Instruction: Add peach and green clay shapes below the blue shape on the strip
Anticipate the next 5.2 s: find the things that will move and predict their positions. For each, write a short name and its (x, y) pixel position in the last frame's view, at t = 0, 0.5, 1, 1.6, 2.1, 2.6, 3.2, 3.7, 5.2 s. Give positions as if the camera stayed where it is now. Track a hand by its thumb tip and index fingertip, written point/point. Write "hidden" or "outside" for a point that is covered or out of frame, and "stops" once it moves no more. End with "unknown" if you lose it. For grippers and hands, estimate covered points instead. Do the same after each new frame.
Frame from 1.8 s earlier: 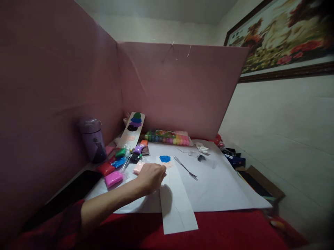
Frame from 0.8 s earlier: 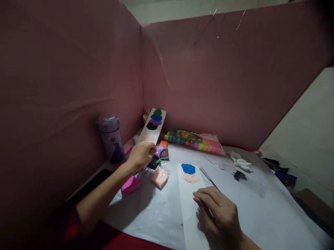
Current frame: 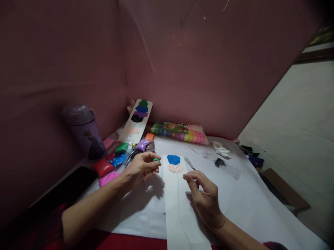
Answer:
small piece of green clay: (156, 160) (163, 157) (170, 166) (177, 175) (176, 175) (178, 169) (178, 176) (178, 171) (178, 171)
left hand: (163, 161)/(159, 160) (174, 159)/(170, 160) (174, 168)/(171, 172) (179, 172)/(176, 176) (179, 174)/(176, 176) (174, 169)/(173, 169) (179, 177)/(177, 179) (176, 171)/(175, 169) (176, 171)/(175, 173)
right hand: (187, 178)/(185, 182) (192, 171)/(188, 175) (185, 173)/(182, 171) (180, 179)/(177, 176) (179, 180)/(177, 179) (186, 170)/(185, 170) (179, 180)/(178, 177) (184, 172)/(183, 172) (184, 171)/(183, 171)

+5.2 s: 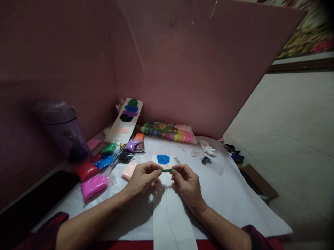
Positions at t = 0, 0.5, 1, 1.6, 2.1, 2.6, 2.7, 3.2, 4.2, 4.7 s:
small piece of green clay: (167, 170) (165, 176) (166, 177) (168, 173) (165, 177) (166, 177) (166, 178) (168, 170) (167, 177) (167, 172)
left hand: (165, 171)/(164, 173) (168, 178)/(167, 180) (169, 178)/(166, 179) (166, 175)/(167, 168) (168, 176)/(166, 178) (168, 179)/(167, 177) (167, 181)/(168, 181) (165, 171)/(164, 170) (168, 177)/(166, 180) (166, 172)/(165, 171)
right hand: (172, 170)/(172, 170) (167, 180)/(165, 177) (168, 178)/(168, 179) (171, 173)/(170, 171) (168, 178)/(166, 178) (168, 179)/(168, 180) (169, 179)/(168, 181) (170, 173)/(171, 170) (168, 179)/(166, 179) (172, 172)/(171, 174)

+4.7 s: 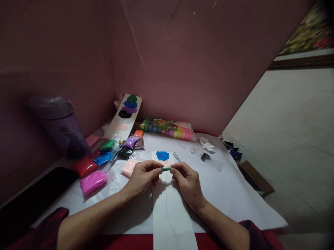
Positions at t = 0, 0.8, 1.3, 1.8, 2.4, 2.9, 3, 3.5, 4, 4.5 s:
left hand: (165, 168)/(164, 167) (167, 172)/(164, 175) (167, 171)/(167, 166) (168, 174)/(166, 176) (167, 169)/(165, 166) (169, 172)/(166, 175) (169, 173)/(165, 176) (166, 167)/(165, 164) (167, 172)/(165, 178) (165, 171)/(165, 172)
right hand: (172, 169)/(171, 170) (168, 174)/(169, 176) (173, 169)/(171, 169) (168, 175)/(167, 174) (172, 167)/(173, 170) (168, 176)/(166, 174) (167, 175)/(167, 175) (171, 168)/(171, 168) (168, 174)/(167, 174) (167, 175)/(166, 175)

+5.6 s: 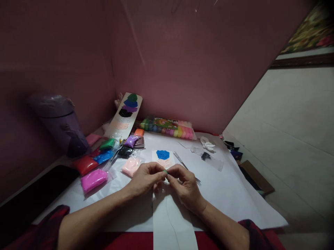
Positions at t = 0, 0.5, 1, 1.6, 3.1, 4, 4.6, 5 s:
left hand: (169, 172)/(166, 175) (168, 171)/(166, 174) (168, 169)/(165, 175) (169, 172)/(164, 171) (168, 172)/(166, 174) (168, 171)/(167, 170) (164, 164)/(161, 167) (168, 171)/(165, 173)
right hand: (168, 175)/(166, 175) (169, 173)/(168, 171) (170, 174)/(165, 172) (169, 176)/(165, 172) (167, 174)/(167, 175) (167, 175)/(166, 170) (171, 168)/(173, 171) (167, 176)/(167, 169)

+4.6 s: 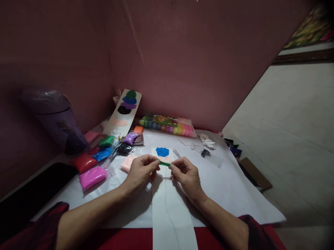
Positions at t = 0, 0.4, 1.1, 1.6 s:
small piece of green clay: (165, 164) (164, 167) stops
left hand: (163, 161)/(160, 164) (168, 168)/(164, 170) (166, 171)/(162, 172) (168, 170)/(167, 173)
right hand: (170, 165)/(173, 168) (166, 173)/(167, 166) (166, 175)/(161, 167) (168, 174)/(166, 170)

